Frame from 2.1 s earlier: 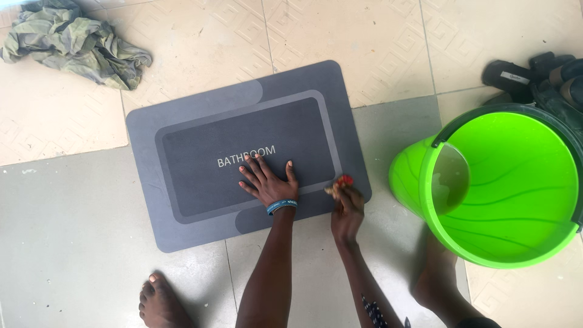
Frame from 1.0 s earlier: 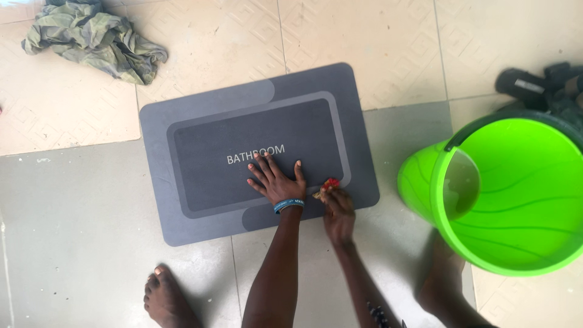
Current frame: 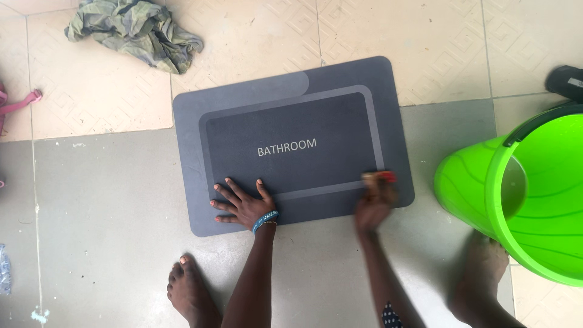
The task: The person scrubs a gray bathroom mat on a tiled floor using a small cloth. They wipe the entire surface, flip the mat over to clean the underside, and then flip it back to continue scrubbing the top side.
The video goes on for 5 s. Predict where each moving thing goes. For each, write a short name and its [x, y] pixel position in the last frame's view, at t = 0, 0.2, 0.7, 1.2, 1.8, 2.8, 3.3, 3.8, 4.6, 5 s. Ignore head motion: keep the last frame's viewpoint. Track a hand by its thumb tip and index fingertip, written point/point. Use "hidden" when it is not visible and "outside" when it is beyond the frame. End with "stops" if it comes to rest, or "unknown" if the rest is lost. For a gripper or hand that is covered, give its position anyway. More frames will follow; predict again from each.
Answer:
small red and yellow patterned cloth: [378, 177] [294, 194] [338, 198] [377, 203] [314, 187] [307, 190] [295, 185] [315, 169] [296, 183] [287, 172]
right hand: [377, 185]/[375, 178] [289, 207]/[288, 199] [331, 194]/[336, 193] [396, 193]/[394, 204] [322, 177]/[314, 177] [313, 193]/[294, 187] [300, 186]/[302, 181] [311, 178]/[313, 174] [288, 188]/[295, 177] [291, 182]/[286, 166]

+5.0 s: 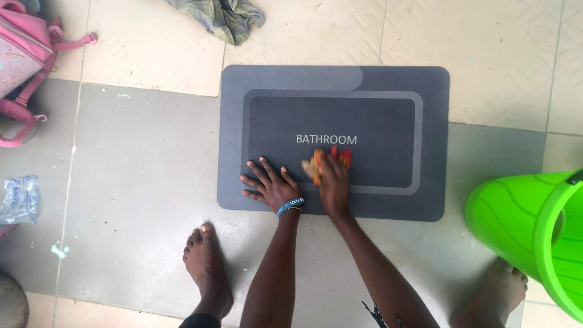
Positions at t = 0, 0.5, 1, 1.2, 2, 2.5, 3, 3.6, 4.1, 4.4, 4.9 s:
small red and yellow patterned cloth: [323, 163] [309, 137] [308, 140] [309, 135] [321, 188] [310, 166] [294, 134] [303, 133] [314, 163] [314, 154] [300, 130]
right hand: [326, 174]/[323, 157] [312, 136]/[312, 126] [313, 141]/[312, 133] [314, 138]/[314, 128] [323, 186]/[325, 179] [311, 169]/[315, 163] [296, 134]/[301, 127] [306, 134]/[309, 126] [319, 166]/[322, 160] [316, 158]/[320, 153] [303, 131]/[306, 123]

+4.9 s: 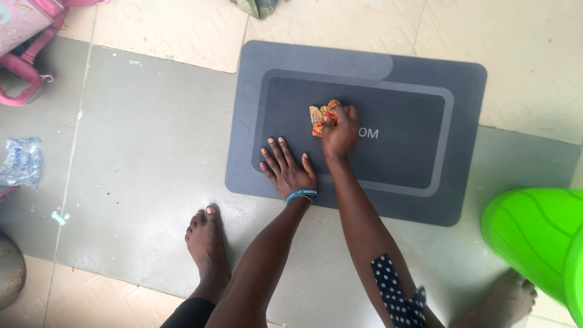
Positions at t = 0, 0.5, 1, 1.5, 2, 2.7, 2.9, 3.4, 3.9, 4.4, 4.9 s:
small red and yellow patterned cloth: [325, 118] [325, 148] [329, 170] [332, 127] [337, 122] [325, 120] [322, 119] [330, 178] [330, 178] [326, 166] [328, 165]
left hand: [302, 154]/[277, 139] [303, 153]/[278, 138] [301, 152]/[277, 138] [302, 153]/[278, 139] [305, 151]/[276, 138] [307, 152]/[279, 139] [303, 153]/[279, 141] [295, 153]/[279, 139] [297, 154]/[281, 140] [321, 181]/[327, 169] [320, 175]/[333, 153]
right hand: [328, 119]/[333, 111] [329, 152]/[334, 143] [331, 174]/[335, 169] [338, 132]/[340, 124] [341, 126]/[343, 116] [331, 121]/[331, 113] [327, 123]/[327, 118] [375, 157]/[389, 148] [352, 172]/[376, 148] stops

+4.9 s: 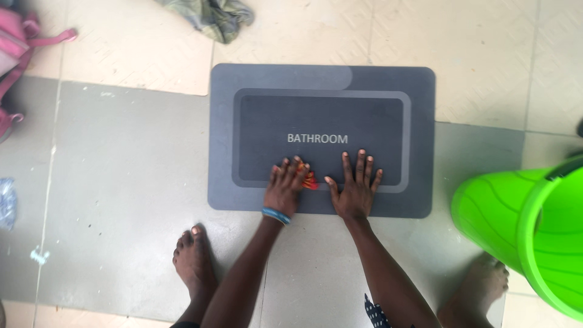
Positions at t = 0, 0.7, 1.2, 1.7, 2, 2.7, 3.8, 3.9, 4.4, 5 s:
small red and yellow patterned cloth: [302, 175] [284, 159] [304, 182] [294, 185] [273, 172] [272, 167] [246, 173] [244, 169] [237, 146] [228, 122]
left hand: [296, 185]/[306, 163] [270, 171]/[276, 145] [291, 195]/[293, 170] [283, 204]/[283, 175] [260, 182]/[265, 159] [264, 176]/[261, 154] [243, 186]/[234, 166] [239, 183]/[232, 159] [232, 157]/[226, 137] [221, 131]/[214, 110]

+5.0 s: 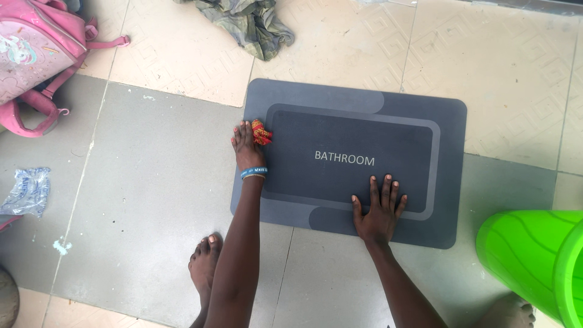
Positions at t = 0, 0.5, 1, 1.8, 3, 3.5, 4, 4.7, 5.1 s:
small red and yellow patterned cloth: [260, 133] [271, 154] [279, 152] [299, 146] [294, 163] [295, 147] [311, 166] [338, 196] [348, 220]
left hand: [251, 141]/[247, 120] [261, 161]/[260, 139] [270, 163]/[268, 141] [289, 156]/[293, 131] [284, 175]/[284, 152] [287, 154]/[282, 132] [300, 170]/[302, 148] [326, 203]/[332, 180] [332, 227]/[343, 206]

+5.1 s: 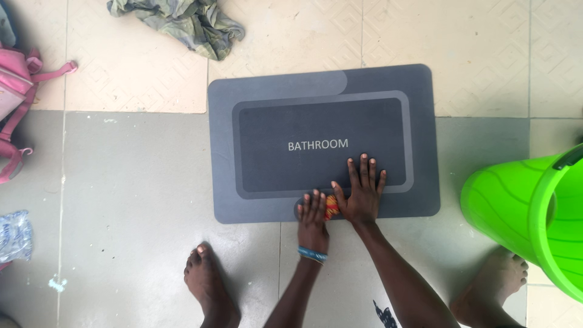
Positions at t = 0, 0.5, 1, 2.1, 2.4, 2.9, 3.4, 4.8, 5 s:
gray bathroom mat: [321, 145] [321, 145] [321, 145] [309, 147] [309, 145] [277, 150] [269, 154] [275, 145] [270, 149]
small red and yellow patterned cloth: [330, 206] [277, 166] [259, 190] [305, 189] [300, 187] [252, 170] [322, 169] [311, 164] [311, 169]
left hand: [316, 216]/[322, 193] [266, 177]/[266, 154] [251, 205]/[244, 182] [297, 201]/[294, 181] [293, 201]/[287, 180] [251, 180]/[249, 173] [267, 187]/[244, 187] [262, 152]/[257, 149] [262, 168]/[256, 167]
right hand: [335, 184]/[352, 161] [332, 184]/[351, 160] [333, 184]/[352, 161] [415, 194]/[436, 196] [364, 181]/[369, 181] [281, 193]/[282, 179] [324, 177]/[324, 167] [313, 173]/[317, 161] [314, 173]/[322, 156]

